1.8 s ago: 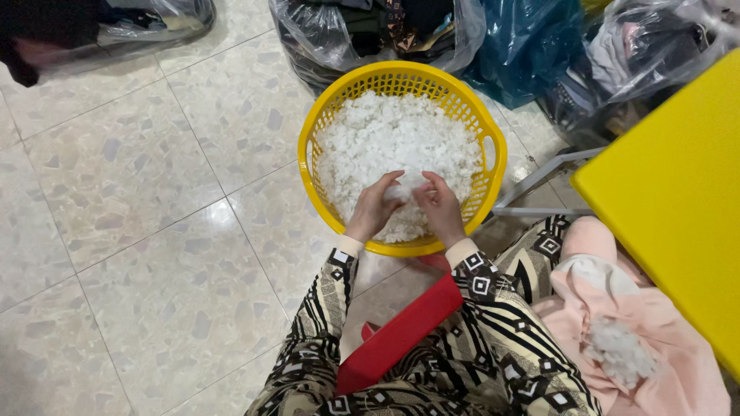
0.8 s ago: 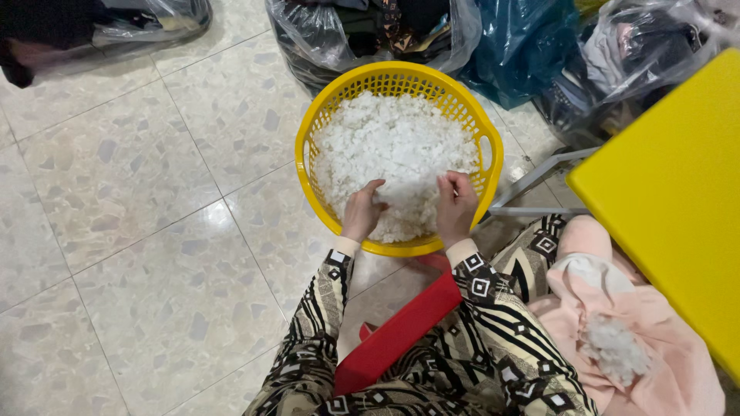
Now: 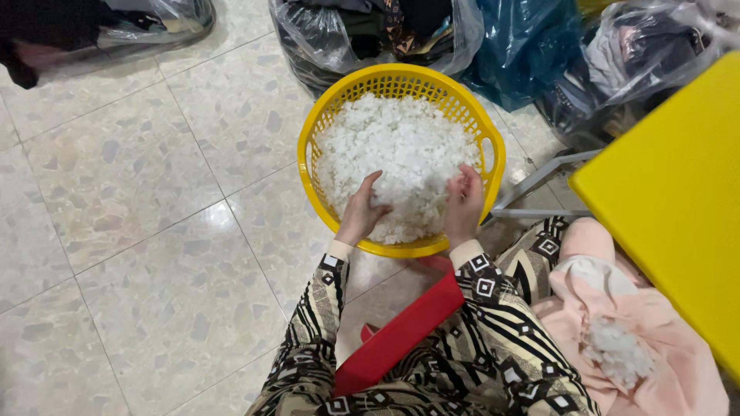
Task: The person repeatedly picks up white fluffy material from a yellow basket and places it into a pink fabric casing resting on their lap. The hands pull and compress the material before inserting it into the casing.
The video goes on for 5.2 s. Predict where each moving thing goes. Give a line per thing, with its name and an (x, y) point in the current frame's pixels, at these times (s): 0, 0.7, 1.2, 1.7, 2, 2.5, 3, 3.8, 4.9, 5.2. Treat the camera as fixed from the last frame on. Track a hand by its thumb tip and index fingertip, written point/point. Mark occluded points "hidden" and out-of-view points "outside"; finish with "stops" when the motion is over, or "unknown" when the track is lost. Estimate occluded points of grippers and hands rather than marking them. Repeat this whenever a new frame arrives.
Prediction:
white stuffing clump: (397, 190) (401, 190) (408, 193) (394, 192) (410, 188) (412, 193) (415, 190) (411, 193) (402, 175) hidden
left hand: (390, 209)/(378, 170) (394, 205)/(385, 177) (390, 204)/(389, 192) (369, 185)/(373, 178) (397, 187)/(403, 181) (352, 163)/(356, 159) (391, 183)/(393, 183) (414, 205)/(405, 187) (383, 154)/(381, 150) (406, 181)/(393, 157)
right hand: (450, 181)/(458, 169) (428, 191)/(439, 174) (453, 179)/(452, 180) (416, 192)/(430, 170) (405, 199)/(405, 200) (422, 197)/(427, 199) (428, 194)/(432, 197) (419, 197)/(420, 193) (434, 192)/(453, 171) (470, 251)/(481, 213)

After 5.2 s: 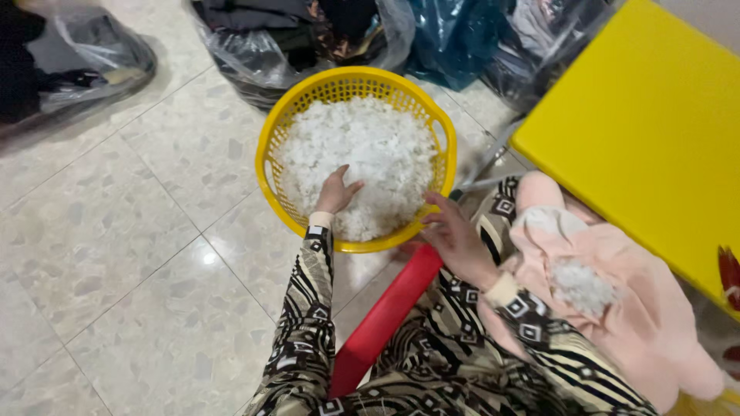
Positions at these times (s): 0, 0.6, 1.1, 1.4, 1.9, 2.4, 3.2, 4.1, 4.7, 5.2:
white stuffing clump: (582, 287) (582, 287) (556, 273) (578, 282) (630, 301) (596, 293) outside (382, 194) (377, 182) (373, 208)
pink plush fabric casing: (601, 295) (601, 295) (582, 301) (583, 303) (617, 318) (594, 302) (575, 289) (584, 279) stops
left hand: (364, 181)/(348, 161) (552, 277)/(592, 241) (531, 278)/(559, 252) (540, 277)/(553, 259) (595, 315)/(612, 291) (579, 319)/(608, 267) (535, 295)/(567, 238) (332, 179)/(339, 183) (365, 184)/(365, 169) (366, 209)/(366, 198)
right hand: (426, 233)/(429, 196) (610, 329)/(655, 307) (574, 282)/(577, 270) (612, 292)/(611, 282) (613, 307)/(646, 282) (601, 297)/(609, 288) outside (392, 196)/(390, 184) (384, 195)/(386, 171) (381, 193)/(382, 190)

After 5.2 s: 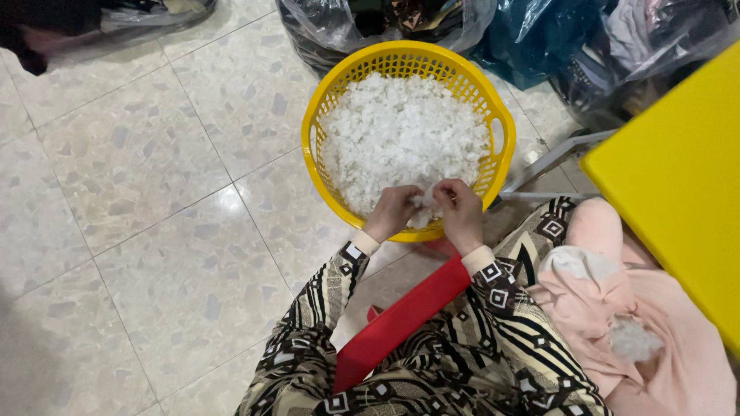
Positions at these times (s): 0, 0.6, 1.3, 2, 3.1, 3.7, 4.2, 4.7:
white stuffing clump: (425, 203) (411, 181) (422, 185) (422, 171) hidden hidden hidden hidden
white stuffing clump: (634, 341) (634, 341) (634, 341) (634, 341) (634, 341) (635, 329) (640, 353) (671, 365)
pink plush fabric casing: (638, 333) (638, 333) (638, 333) (638, 333) (638, 333) (638, 333) (629, 338) (676, 361)
left hand: (417, 203)/(419, 191) (396, 175)/(399, 162) (412, 174)/(415, 168) (401, 122)/(400, 120) (449, 171)/(436, 126) (567, 343)/(638, 287) (534, 330)/(591, 268) (627, 387)/(692, 338)
right hand: (438, 190)/(440, 187) (425, 181)/(427, 174) (430, 187)/(425, 179) (437, 188)/(437, 182) (513, 234)/(527, 202) (614, 348)/(655, 331) (687, 367)/(683, 355) (689, 375)/(699, 360)

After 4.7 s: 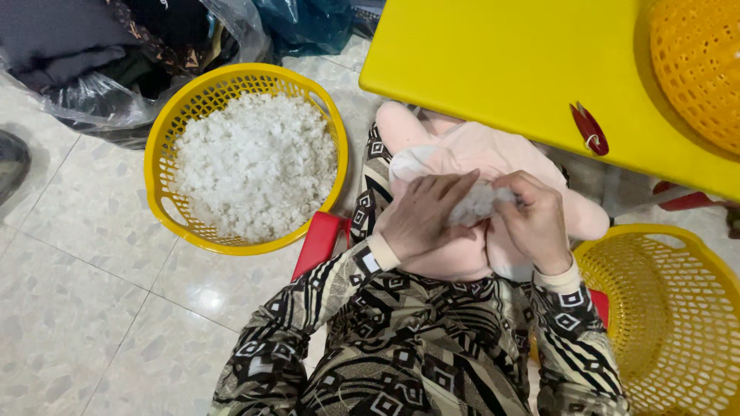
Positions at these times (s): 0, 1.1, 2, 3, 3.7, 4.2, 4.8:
white stuffing clump: (479, 202) (369, 99) (244, 180) (229, 188) (220, 185) (232, 192) (245, 180)
pink plush fabric casing: (481, 196) (485, 200) (449, 184) stops
left hand: (473, 240)/(474, 173) (350, 117)/(344, 85) (233, 195)/(212, 168) (233, 197)/(230, 191) (221, 203)/(222, 198) (243, 198)/(243, 192) (265, 214)/(238, 184)
right hand: (498, 200)/(496, 185) (451, 216)/(465, 168) (268, 190)/(244, 167) (234, 184)/(222, 154) (224, 118)/(221, 113) (218, 170)/(218, 169) (237, 188)/(240, 149)

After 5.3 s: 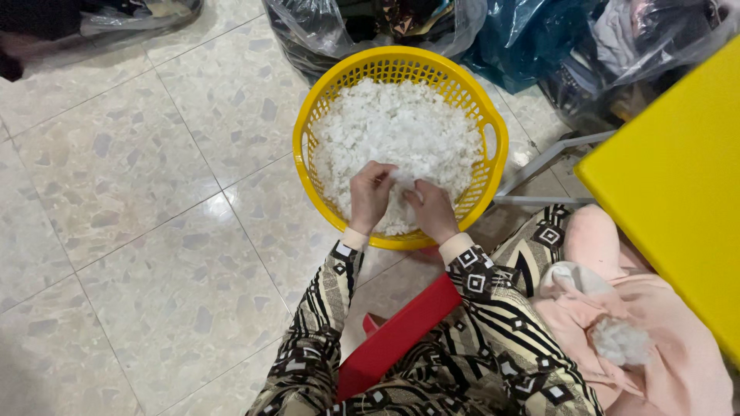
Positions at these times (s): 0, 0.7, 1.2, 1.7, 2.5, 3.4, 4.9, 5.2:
white stuffing clump: (402, 180) (418, 186) (416, 194) (413, 179) (401, 188) (400, 183) (393, 191) (399, 198)
left hand: (392, 176)/(396, 168) (416, 175)/(416, 170) (370, 127)/(369, 123) (420, 188)/(419, 174) (384, 195)/(384, 189) (394, 188)/(391, 177) (379, 192)/(380, 186) (396, 198)/(394, 185)
right hand: (408, 192)/(411, 190) (415, 201)/(428, 165) (416, 203)/(430, 175) (434, 171)/(425, 165) (432, 176)/(447, 157) (416, 186)/(419, 177) (412, 191)/(427, 168) (414, 190)/(417, 189)

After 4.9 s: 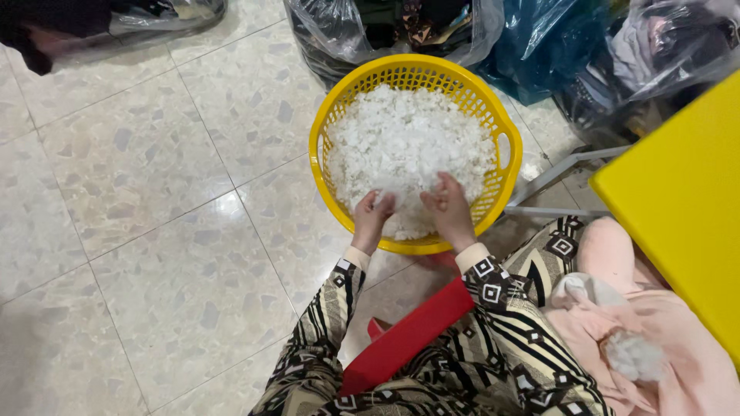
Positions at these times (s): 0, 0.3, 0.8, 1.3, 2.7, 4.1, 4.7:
white stuffing clump: (402, 196) (408, 203) (407, 196) (425, 205) (404, 186) hidden hidden
left hand: (388, 197)/(389, 192) (405, 203)/(403, 191) (394, 206)/(394, 199) (415, 213)/(409, 212) (367, 191)/(371, 188) (402, 160)/(387, 134) (612, 321)/(656, 303)
right hand: (422, 197)/(437, 176) (424, 196)/(427, 196) (436, 196)/(453, 170) (454, 186)/(455, 188) (432, 195)/(452, 168) (448, 177)/(468, 142) outside

